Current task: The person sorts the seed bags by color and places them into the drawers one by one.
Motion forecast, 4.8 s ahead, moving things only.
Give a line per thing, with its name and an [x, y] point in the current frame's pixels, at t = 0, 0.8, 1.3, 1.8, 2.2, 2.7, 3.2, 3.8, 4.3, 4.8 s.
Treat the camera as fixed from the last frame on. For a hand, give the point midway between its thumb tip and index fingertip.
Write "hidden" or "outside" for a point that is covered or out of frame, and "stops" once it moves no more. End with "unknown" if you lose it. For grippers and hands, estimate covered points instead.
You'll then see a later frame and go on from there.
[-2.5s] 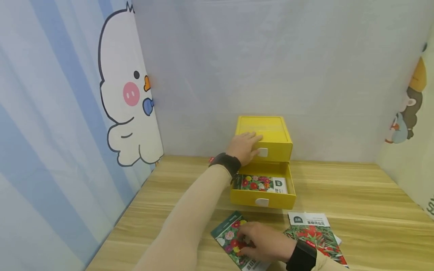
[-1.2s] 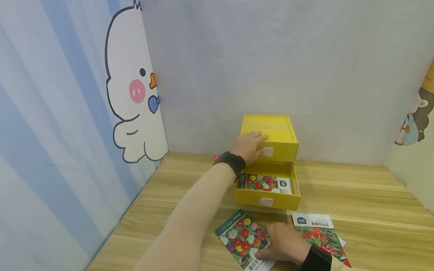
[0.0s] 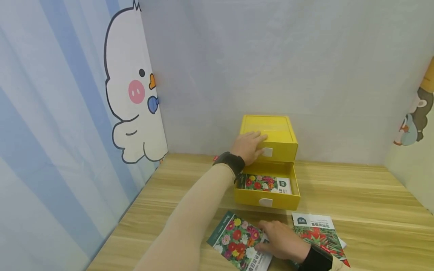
multicolored flower seed packet: [241, 243] [246, 244] [257, 237] [270, 219] [275, 202] [276, 186] [277, 175] [276, 174] [266, 176] [263, 178]
right hand: [250, 233] [257, 220] [265, 209] [279, 191] [284, 177] [284, 167] [283, 161] [279, 159] [270, 160] [269, 163]

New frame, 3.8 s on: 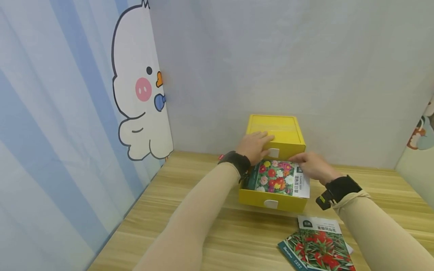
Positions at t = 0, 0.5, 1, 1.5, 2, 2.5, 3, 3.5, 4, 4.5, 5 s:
multicolored flower seed packet: [279, 178] [264, 180] [258, 183] [257, 184] [263, 187] stops
yellow drawer with white tab: [272, 197] [272, 197] [272, 197] [272, 197] [272, 197] [272, 197] [272, 197] [271, 198] [271, 196] [271, 185] [271, 178]
right hand: [285, 162] [276, 162] [276, 165] [275, 167] [275, 169] [272, 179] [258, 212] [258, 215] [258, 207] [260, 195] [260, 188]

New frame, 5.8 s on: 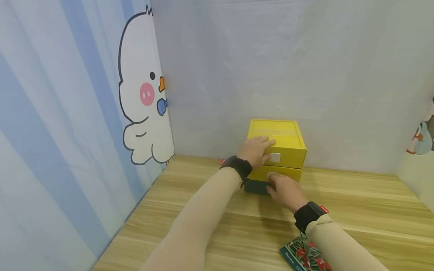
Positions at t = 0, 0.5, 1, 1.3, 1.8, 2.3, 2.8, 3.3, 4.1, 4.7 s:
dark green drawer: [259, 187] [259, 187] [259, 187] [259, 187] [270, 186] [270, 186] [271, 185] [270, 186] [271, 190] [271, 193]
right hand: [262, 183] [262, 179] [263, 178] [264, 182] [267, 192] [265, 192] [266, 192] [266, 193] [266, 199] [266, 205]

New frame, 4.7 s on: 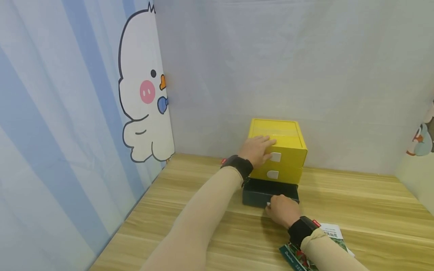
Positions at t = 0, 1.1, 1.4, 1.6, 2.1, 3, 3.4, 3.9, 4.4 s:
dark green drawer: [270, 193] [269, 203] [269, 203] [269, 207] stops
red flower seed packet: [332, 234] [332, 234] [332, 234] [332, 234] [332, 234] [326, 247] [327, 248] [327, 246] [336, 243]
right hand: [265, 205] [263, 222] [263, 224] [266, 229] [301, 231] [328, 251] [327, 251] [329, 243] [335, 227]

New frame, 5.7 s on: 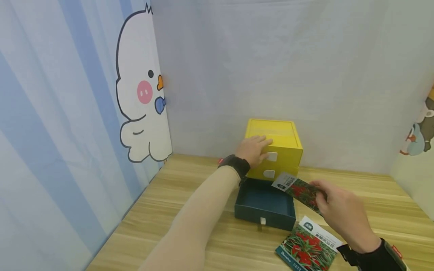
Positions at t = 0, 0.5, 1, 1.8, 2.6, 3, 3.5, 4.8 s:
red flower seed packet: [302, 192] [277, 188] [267, 189] [265, 195] [265, 197] [265, 198] [265, 199] [265, 202]
right hand: [306, 185] [282, 182] [269, 175] [261, 179] [261, 185] [261, 185] [264, 185] [290, 193]

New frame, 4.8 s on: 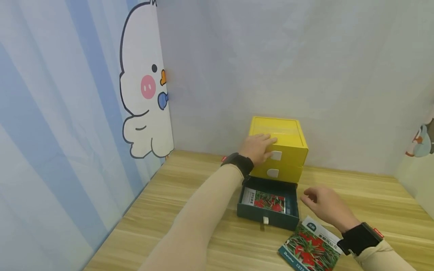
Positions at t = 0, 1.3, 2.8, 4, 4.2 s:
red flower seed packet: [311, 248] [312, 244] [312, 245] [332, 234] [336, 231]
right hand: [294, 193] [309, 221] [311, 223] [334, 205] [338, 202]

